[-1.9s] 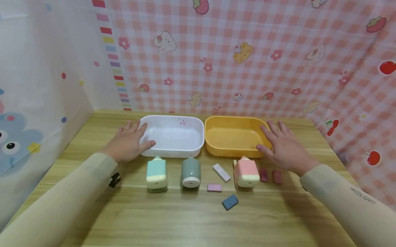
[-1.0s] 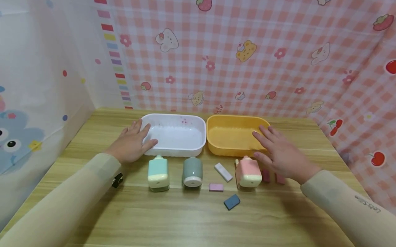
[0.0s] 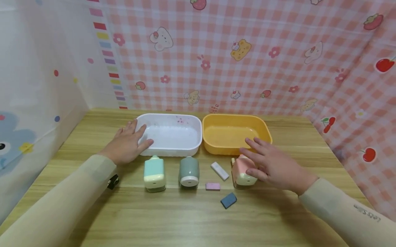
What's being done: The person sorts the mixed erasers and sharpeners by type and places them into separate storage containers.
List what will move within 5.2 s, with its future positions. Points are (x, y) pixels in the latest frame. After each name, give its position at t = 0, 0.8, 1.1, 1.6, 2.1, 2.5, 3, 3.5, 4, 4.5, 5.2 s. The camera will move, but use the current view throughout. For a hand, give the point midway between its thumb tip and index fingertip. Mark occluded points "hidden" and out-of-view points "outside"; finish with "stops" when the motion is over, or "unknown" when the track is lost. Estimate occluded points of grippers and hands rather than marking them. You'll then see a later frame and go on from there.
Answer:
pink and cream pencil sharpener: (244, 172) (244, 172) (244, 172) (245, 172) (245, 172) (245, 172) (246, 171) (247, 167) (246, 161) (239, 151) (216, 138)
right hand: (240, 160) (240, 172) (241, 172) (240, 171) (240, 171) (239, 171) (239, 172) (239, 167) (239, 161) (231, 153) (210, 143)

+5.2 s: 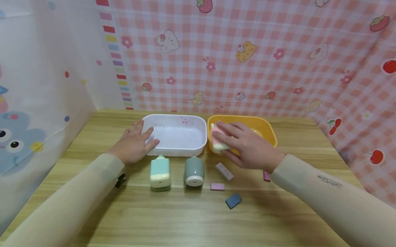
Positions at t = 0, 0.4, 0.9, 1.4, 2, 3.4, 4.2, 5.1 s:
pink and cream pencil sharpener: (221, 138) (206, 131) (185, 127) (169, 130) (166, 132) stops
right hand: (215, 144) (200, 134) (181, 129) (166, 133) (163, 134) (160, 133) (161, 133) (165, 134)

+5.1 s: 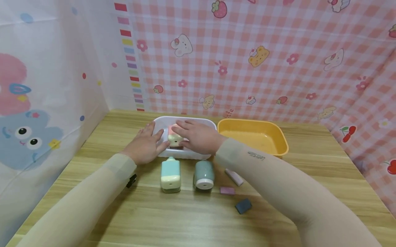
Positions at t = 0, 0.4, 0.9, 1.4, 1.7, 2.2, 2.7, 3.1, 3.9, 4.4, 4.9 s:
right hand: (176, 136) (179, 140) (186, 148) (194, 156) (198, 162) (202, 170) (202, 174) stops

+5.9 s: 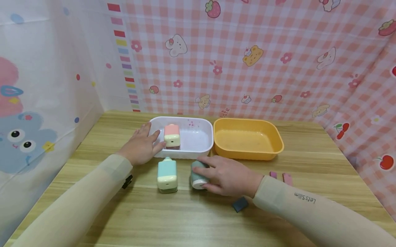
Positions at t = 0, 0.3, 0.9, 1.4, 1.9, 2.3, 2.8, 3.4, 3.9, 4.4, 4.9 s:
gray-green rounded pencil sharpener: (199, 174) (199, 174) (200, 169) (200, 165) (201, 154) (201, 145) (198, 136) (191, 133) (190, 133) (188, 135) (188, 136)
right hand: (197, 175) (196, 175) (197, 171) (197, 167) (199, 157) (198, 148) (194, 139) (187, 135) (185, 136) (183, 138) (183, 138)

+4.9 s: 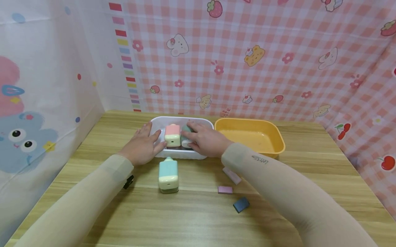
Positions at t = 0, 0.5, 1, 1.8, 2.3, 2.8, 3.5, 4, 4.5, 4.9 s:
right hand: (184, 138) (184, 138) (184, 137) (184, 136) (185, 136) (184, 136) (185, 136) (184, 135) (182, 136) (176, 145)

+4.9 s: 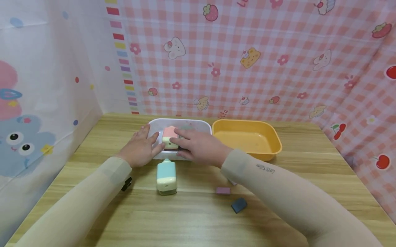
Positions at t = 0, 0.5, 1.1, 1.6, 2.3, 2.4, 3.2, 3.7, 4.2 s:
right hand: (174, 146) (165, 165) (163, 175) (162, 176) stops

